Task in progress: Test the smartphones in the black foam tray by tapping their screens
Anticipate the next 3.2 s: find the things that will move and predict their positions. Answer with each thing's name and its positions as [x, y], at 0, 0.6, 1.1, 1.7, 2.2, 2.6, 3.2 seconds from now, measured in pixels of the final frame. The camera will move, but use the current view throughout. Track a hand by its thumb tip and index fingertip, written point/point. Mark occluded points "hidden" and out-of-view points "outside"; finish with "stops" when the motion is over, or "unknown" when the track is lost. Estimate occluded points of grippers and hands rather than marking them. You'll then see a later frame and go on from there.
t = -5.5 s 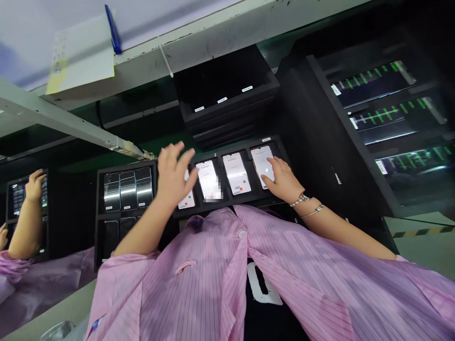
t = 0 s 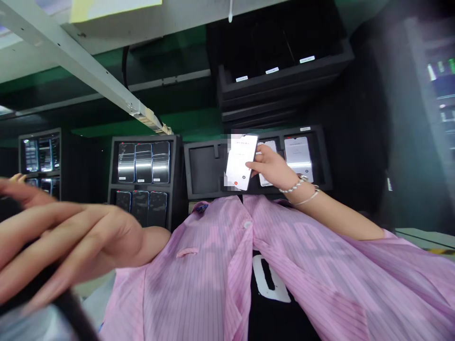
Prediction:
smartphone: [194, 174] [202, 173] [205, 166] stops

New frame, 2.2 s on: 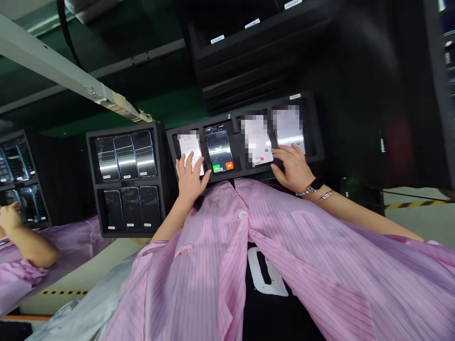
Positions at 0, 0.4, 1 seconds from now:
left hand: [210, 170]/[203, 159] [209, 169]/[202, 158] [216, 141]/[207, 128]
right hand: [272, 166]/[269, 158] [280, 161]/[279, 150] [286, 155]/[289, 141]

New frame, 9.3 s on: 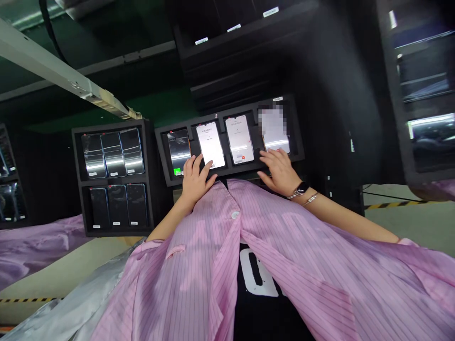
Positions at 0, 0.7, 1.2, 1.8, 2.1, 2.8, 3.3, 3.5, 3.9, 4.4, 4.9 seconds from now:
left hand: [217, 175]/[212, 162] [184, 184]/[175, 174] [214, 179]/[209, 167] [216, 166]/[206, 159] [211, 190]/[205, 183] [213, 154]/[202, 138] [213, 165]/[206, 153] [211, 165]/[203, 152] [184, 173]/[170, 162] [193, 171]/[181, 159] [226, 162]/[216, 147]
right hand: [258, 172]/[256, 158] [238, 179]/[232, 170] [254, 173]/[254, 161] [240, 160]/[243, 145] [257, 177]/[255, 167] [239, 147]/[244, 130] [235, 164]/[237, 146] [243, 163]/[246, 146] [270, 163]/[276, 144] [256, 163]/[258, 149] [231, 156]/[233, 143]

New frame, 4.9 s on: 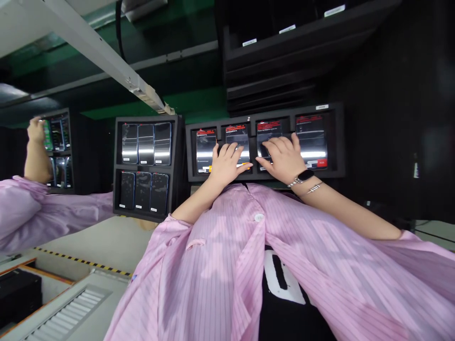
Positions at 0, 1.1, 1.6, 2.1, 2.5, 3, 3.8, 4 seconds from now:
left hand: [252, 163]/[243, 147] [218, 158]/[208, 145] [201, 159]/[203, 151] [198, 168]/[187, 157] [196, 164]/[190, 156] [196, 163]/[190, 154] [238, 178]/[231, 162] [238, 174]/[229, 156]
right hand: [258, 158]/[262, 145] [293, 153]/[306, 137] [309, 159]/[316, 158] [284, 170]/[298, 175] [267, 179]/[265, 170] [305, 173]/[306, 163] [284, 171]/[285, 161] [269, 174]/[270, 161]

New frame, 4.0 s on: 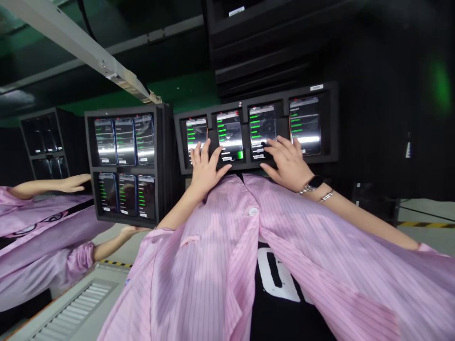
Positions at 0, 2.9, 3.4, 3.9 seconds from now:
smartphone: [306, 126] [344, 99] [324, 112] [310, 121]
right hand: [262, 164]/[262, 151] [347, 101]/[363, 89] unknown

